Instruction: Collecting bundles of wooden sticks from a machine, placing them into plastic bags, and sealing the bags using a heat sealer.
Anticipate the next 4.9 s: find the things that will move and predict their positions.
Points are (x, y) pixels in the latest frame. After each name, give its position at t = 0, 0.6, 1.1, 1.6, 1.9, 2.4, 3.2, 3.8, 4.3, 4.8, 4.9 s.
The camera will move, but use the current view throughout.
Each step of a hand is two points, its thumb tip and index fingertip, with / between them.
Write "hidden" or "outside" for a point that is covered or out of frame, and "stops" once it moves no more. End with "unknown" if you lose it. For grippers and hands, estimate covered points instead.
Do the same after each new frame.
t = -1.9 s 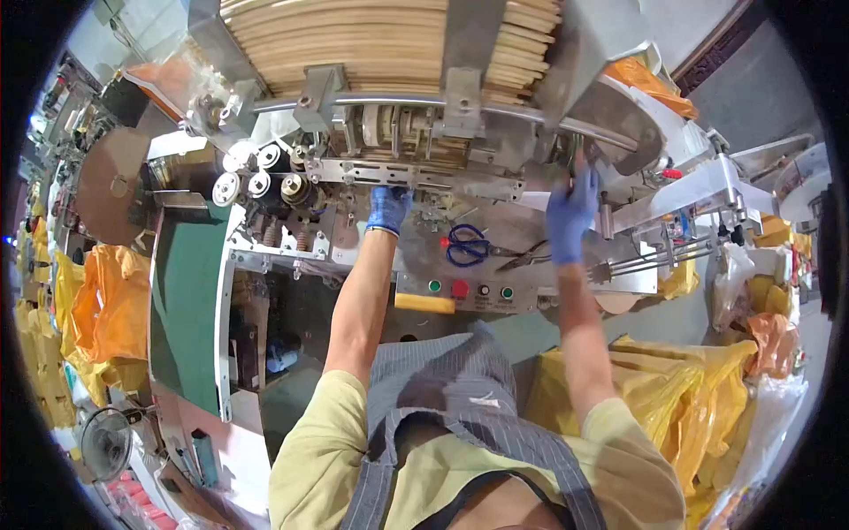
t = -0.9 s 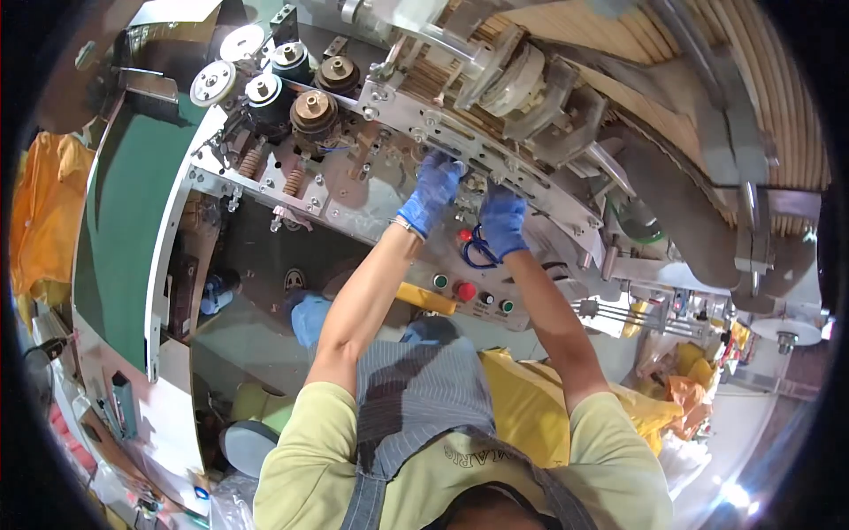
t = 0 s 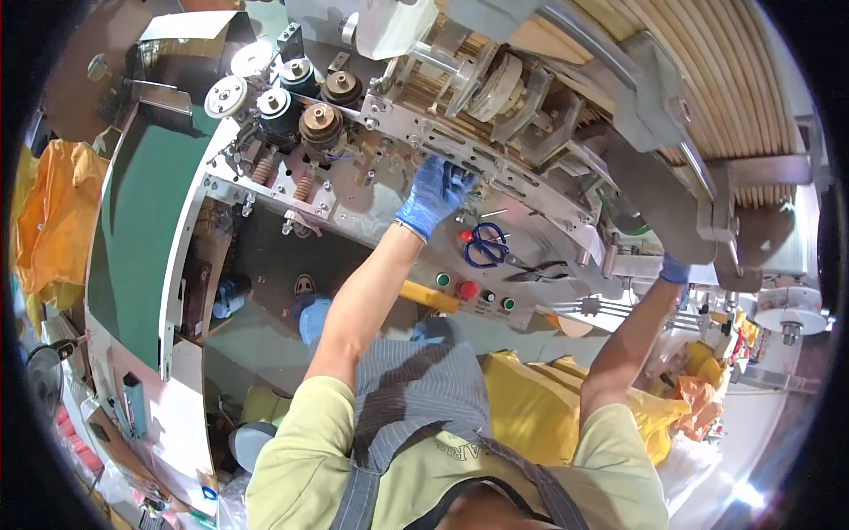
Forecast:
left hand: (442, 145)/(456, 142) (428, 115)/(461, 112) (443, 131)/(470, 123) (439, 121)/(465, 118) (445, 122)/(472, 122) (458, 154)/(467, 146) (448, 134)/(463, 124) (398, 121)/(425, 117) (394, 150)/(390, 150) (369, 128)/(356, 121) (367, 127)/(357, 119)
right hand: (665, 207)/(674, 199) (484, 234)/(491, 210) (474, 173)/(473, 162) (480, 167)/(479, 152) (488, 169)/(488, 157) (508, 186)/(501, 172) (656, 223)/(665, 213) (481, 311)/(506, 302) (479, 312)/(482, 302) (485, 317)/(485, 302) (485, 316)/(485, 303)

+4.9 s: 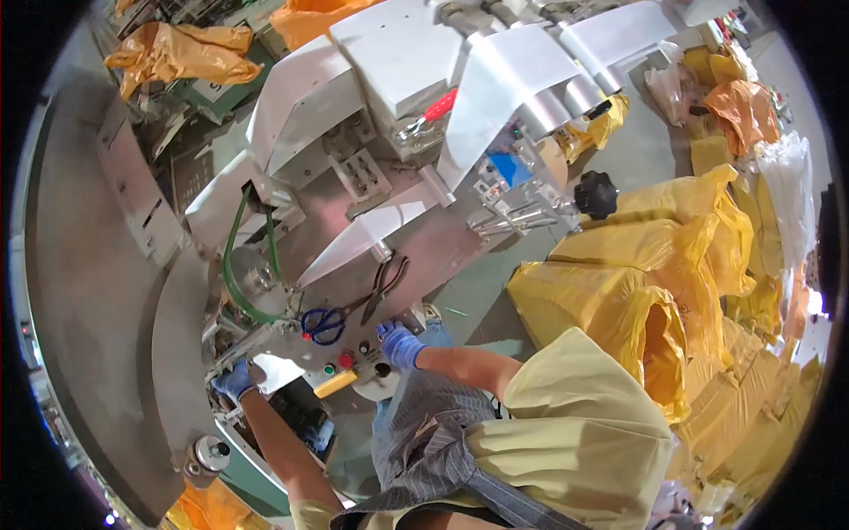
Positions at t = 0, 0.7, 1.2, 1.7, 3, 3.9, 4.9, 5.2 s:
left hand: (217, 358)/(215, 353) (208, 365)/(211, 349) (210, 363)/(211, 348) (208, 381)/(208, 368) (210, 366)/(212, 351) (204, 376)/(205, 361) (210, 364)/(212, 350) (272, 369)/(281, 360)
right hand: (394, 350)/(389, 337) (389, 346)/(388, 338) (392, 345)/(391, 336) (387, 349)/(383, 339) (392, 344)/(391, 337) (386, 349)/(383, 339) (389, 346)/(390, 340) (461, 277)/(460, 272)

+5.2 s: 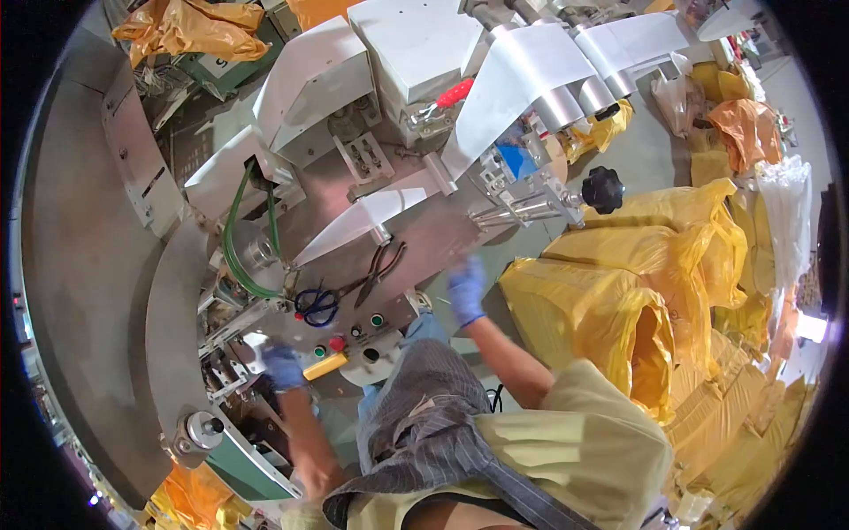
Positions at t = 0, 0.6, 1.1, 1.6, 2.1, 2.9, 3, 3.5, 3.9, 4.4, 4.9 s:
left hand: (265, 345)/(274, 336) (520, 151)/(517, 158) (523, 156)/(521, 159) (525, 153)/(523, 157) (513, 149)/(512, 153) (460, 264)/(449, 254) (372, 322)/(367, 316) (249, 290)/(247, 284) (265, 288)/(268, 289) (258, 277)/(261, 277) (249, 291)/(250, 287)
right hand: (461, 267)/(460, 262) (547, 164)/(544, 158) (553, 166)/(543, 167) (556, 164)/(546, 165) (524, 159)/(526, 148) (514, 204)/(520, 195) (445, 264)/(445, 258) (340, 343)/(336, 327) (353, 346)/(345, 328) (349, 346)/(339, 325) (413, 342)/(411, 327)

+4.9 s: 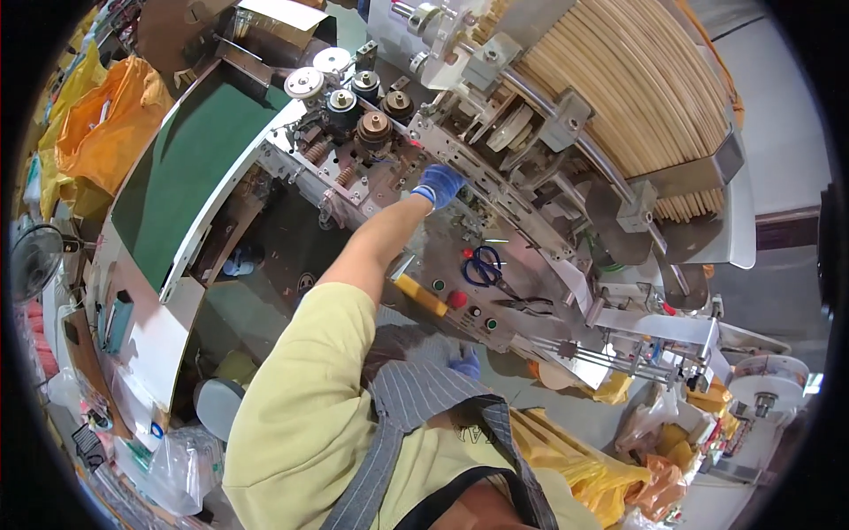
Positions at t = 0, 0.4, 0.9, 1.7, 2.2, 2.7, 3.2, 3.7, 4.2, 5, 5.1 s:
small bunch of paper chopstick sleeves: hidden hidden (266, 110) (260, 108) (236, 126) (224, 130) (254, 186) (221, 248) (167, 246) (76, 216) (77, 204)
left hand: (461, 184)/(457, 181) (338, 233)/(336, 219) (263, 120)/(271, 109) (264, 111)/(274, 103) (247, 127)/(251, 122) (233, 126)/(237, 123) (223, 190)/(224, 175) (217, 280)/(228, 282) (161, 292)/(183, 284) (71, 254)/(95, 243) (70, 239)/(94, 230)
right hand: (453, 353)/(462, 343) (462, 329)/(462, 326) (281, 242)/(283, 233) (279, 264)/(286, 257) (284, 261)/(287, 257) (264, 240)/(268, 231) (243, 215)/(245, 224) (257, 182)/(262, 186) (207, 171)/(214, 167) (80, 154)/(84, 152) (88, 138)/(86, 136)

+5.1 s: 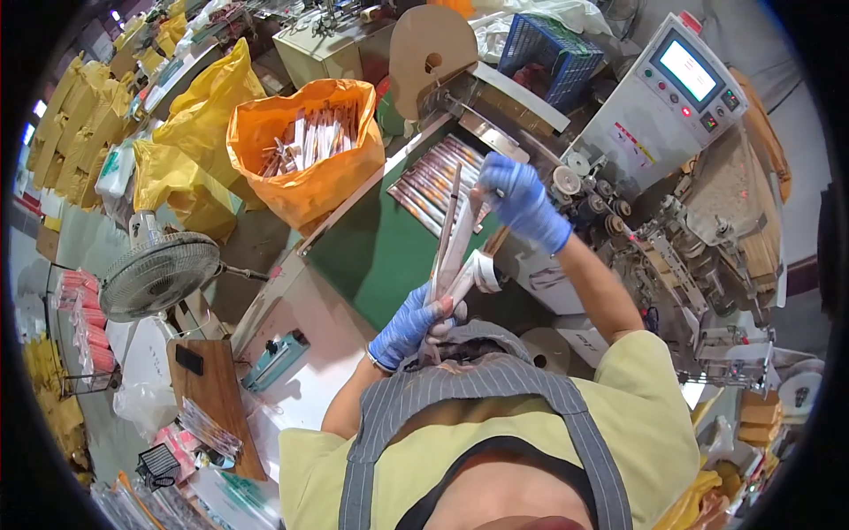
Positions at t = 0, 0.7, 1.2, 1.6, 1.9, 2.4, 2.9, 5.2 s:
small bunch of paper chopstick sleeves: (452, 258) (506, 241) (574, 275) (575, 281) (572, 286) (449, 255) (615, 254) hidden
bare wooden chopsticks: (495, 241) (610, 205) (590, 234) (588, 235) (587, 233) (667, 252) (670, 288) hidden
left hand: (454, 299)/(462, 289) (495, 283)/(493, 261) (548, 297)/(558, 256) (549, 303)/(561, 263) (547, 304)/(560, 266) (456, 287)/(453, 289) (617, 284)/(609, 287) (367, 453)/(371, 455)
right hand: (484, 189)/(487, 187) (649, 155)/(636, 165) (600, 209)/(595, 209) (591, 233)/(587, 219) (584, 221)/(577, 226) (715, 232)/(704, 231) (708, 236)/(704, 238) (278, 235)/(273, 231)

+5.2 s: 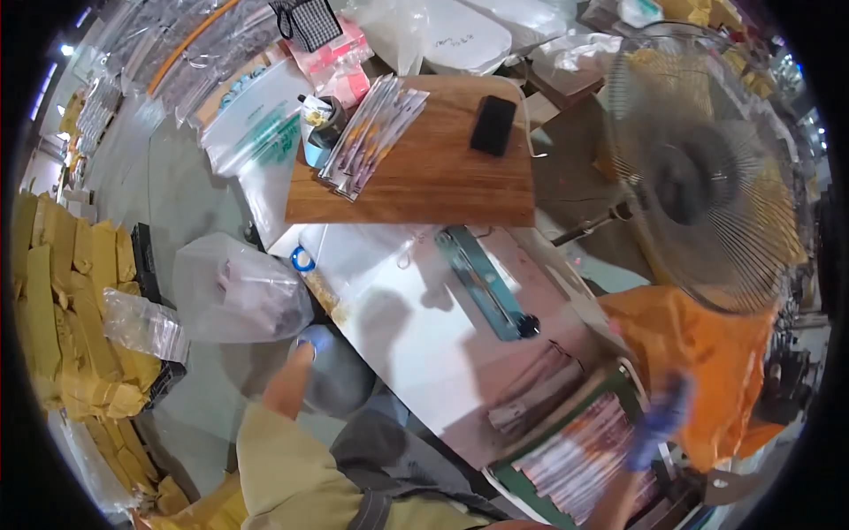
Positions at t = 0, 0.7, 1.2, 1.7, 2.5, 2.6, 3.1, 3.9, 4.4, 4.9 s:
few wrapped chopstick packs: (393, 132) (398, 138) (422, 265) (499, 401) hidden hidden hidden hidden hidden hidden
large batch of wrapped chopsticks: (584, 461) (584, 461) (584, 461) (584, 461) (593, 421) (583, 434) (588, 420) (515, 354) (500, 337) (450, 362)
small pile of wrapped chopsticks: (535, 392) (535, 392) (535, 392) (535, 392) (521, 377) (527, 383) (536, 382) (502, 361) (469, 352) (427, 374)
left hand: (329, 335)/(325, 336) (330, 367)/(330, 361) (332, 328)/(330, 325) (429, 367)/(442, 354) (514, 379)/(524, 355) (519, 383)/(531, 362) (533, 376)/(540, 355) (526, 370)/(521, 323) (428, 387)/(468, 341) (423, 391)/(452, 367)
right hand: (675, 387)/(679, 373) (393, 133)/(399, 136) (419, 283)/(421, 279) (504, 395)/(520, 400) (632, 499)/(627, 509) (623, 509)/(625, 524) (606, 452)/(611, 455) (536, 363)/(540, 363) (434, 394)/(486, 366) (408, 388)/(437, 376)

